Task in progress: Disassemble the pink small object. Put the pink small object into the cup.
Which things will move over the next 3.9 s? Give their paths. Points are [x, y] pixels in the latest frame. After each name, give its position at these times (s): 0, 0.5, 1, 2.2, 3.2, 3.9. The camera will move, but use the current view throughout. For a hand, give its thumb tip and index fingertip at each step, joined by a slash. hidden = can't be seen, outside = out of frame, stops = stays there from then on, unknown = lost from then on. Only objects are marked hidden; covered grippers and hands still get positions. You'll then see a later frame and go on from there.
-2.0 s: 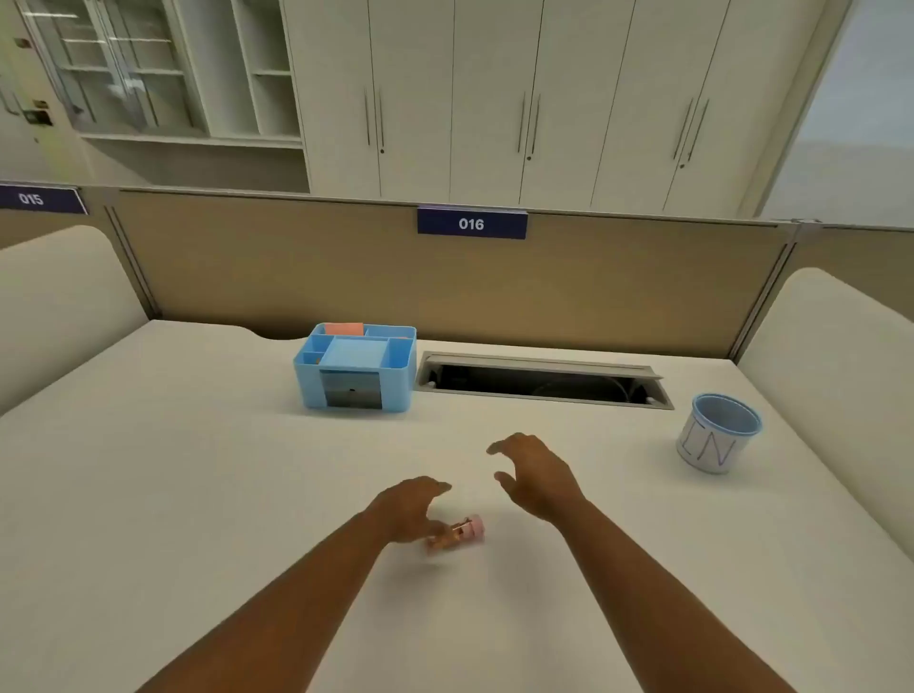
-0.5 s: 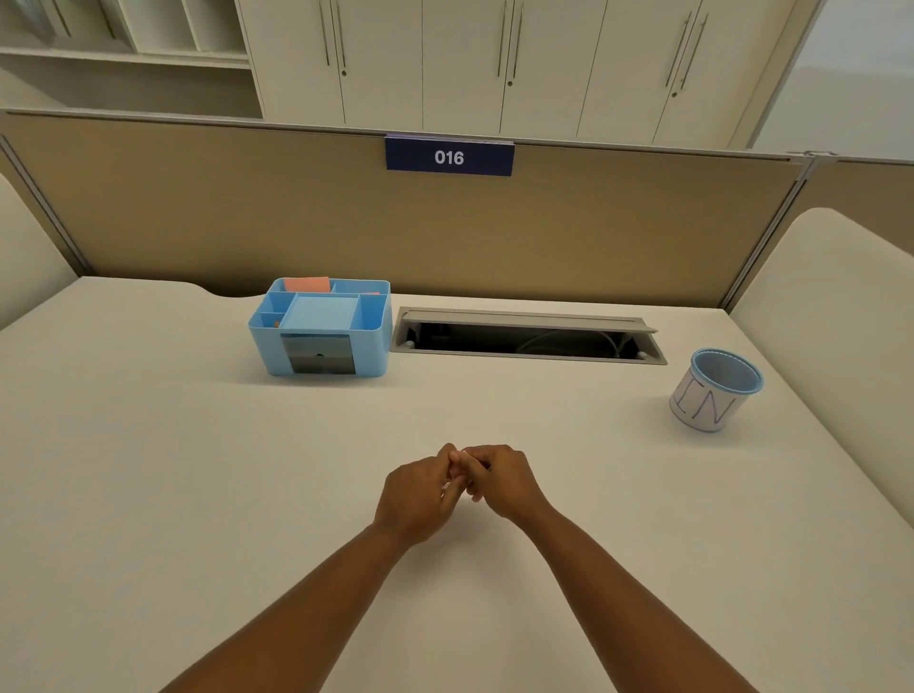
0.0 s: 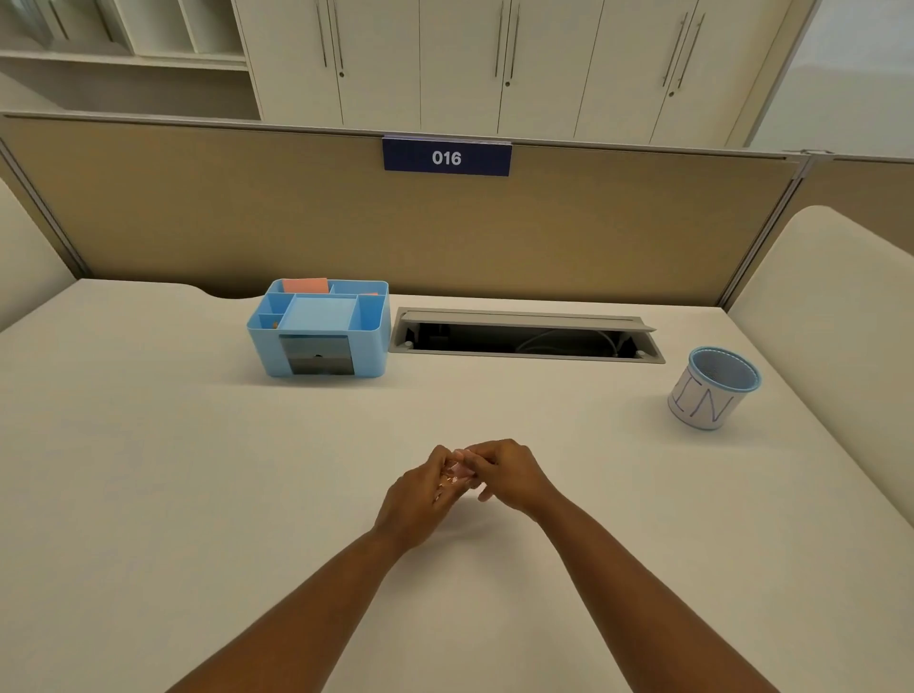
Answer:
clear plastic sharpener tube: [447, 483] [435, 454] [435, 453] [612, 414] [699, 350] [723, 349]
pink sharpener cap: hidden [484, 468] [472, 492] hidden hidden hidden
orange pencil shavings: hidden [433, 457] [434, 456] [615, 411] [705, 354] [719, 375]
left hand: [470, 474]/[453, 471] [447, 463]/[438, 453] [448, 461]/[438, 447] [618, 421]/[607, 407] [710, 357]/[696, 347] [723, 366]/[735, 335]
right hand: [454, 450]/[448, 471] [471, 478]/[478, 465] [464, 497]/[472, 479] [606, 413]/[611, 400] [719, 385]/[719, 372] [713, 358]/[718, 351]

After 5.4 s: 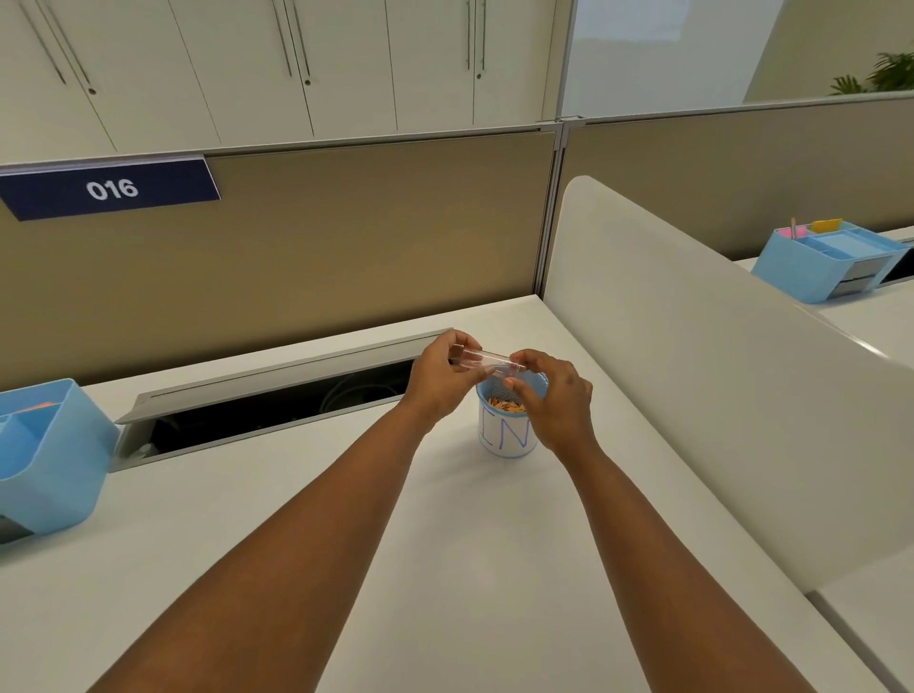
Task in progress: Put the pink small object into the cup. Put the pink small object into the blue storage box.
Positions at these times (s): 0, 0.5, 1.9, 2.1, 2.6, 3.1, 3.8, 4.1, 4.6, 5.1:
clear plastic sharpener tube: [483, 359] [404, 399] [50, 642] [67, 638] [71, 635] [30, 657] [6, 672] [3, 673] [2, 664] outside
pink sharpener cap: hidden hidden [127, 617] [109, 629] [86, 638] [57, 649] [62, 651] [56, 653] [57, 645] [48, 568]
left hand: [492, 370]/[479, 349] [407, 408]/[394, 383] [48, 673]/[54, 622] [62, 666]/[68, 615] [61, 659]/[70, 609] [48, 678]/[59, 621] [30, 687]/[22, 639] [27, 683]/[21, 634] [40, 664]/[26, 624] outside
right hand: [509, 369]/[514, 354] [416, 413]/[424, 370] [121, 634]/[109, 590] [99, 640]/[95, 612] [84, 664]/[80, 625] [41, 676]/[55, 620] [35, 664]/[67, 615] [29, 672]/[53, 626] [2, 690]/[27, 629] [18, 582]/[43, 549]

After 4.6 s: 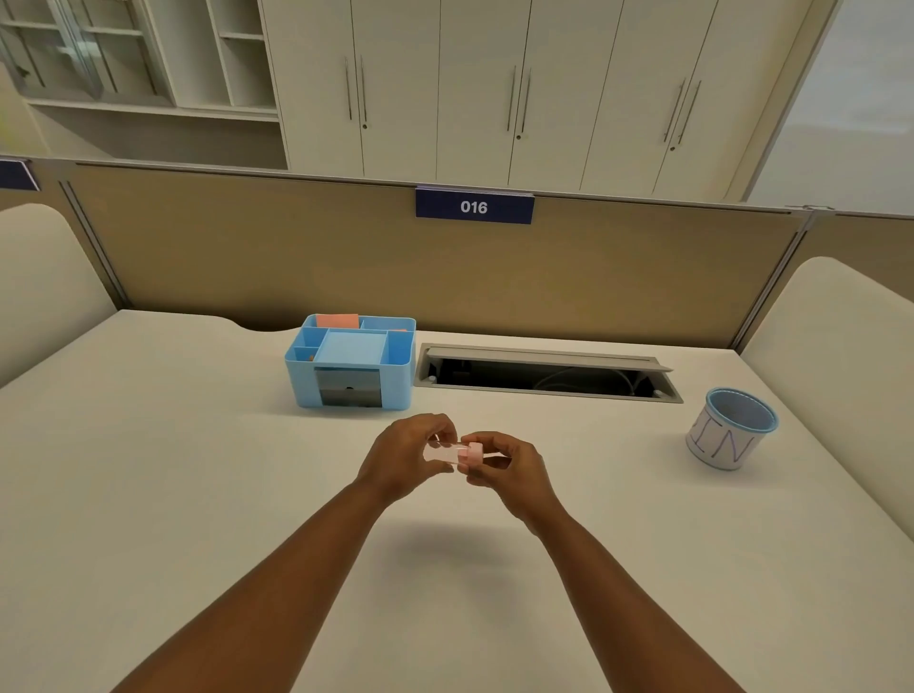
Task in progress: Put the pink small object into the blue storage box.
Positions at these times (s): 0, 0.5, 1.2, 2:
clear plastic sharpener tube: [447, 453] [428, 408] [368, 342] [343, 353]
pink sharpener cap: [473, 454] [455, 415] [392, 349] [366, 353]
left hand: [459, 462]/[453, 438] [381, 419]/[351, 373] [316, 396]/[312, 349] [318, 401]/[312, 352]
right hand: [457, 463]/[461, 439] [444, 417]/[449, 405] [384, 346]/[390, 338] [360, 348]/[369, 337]

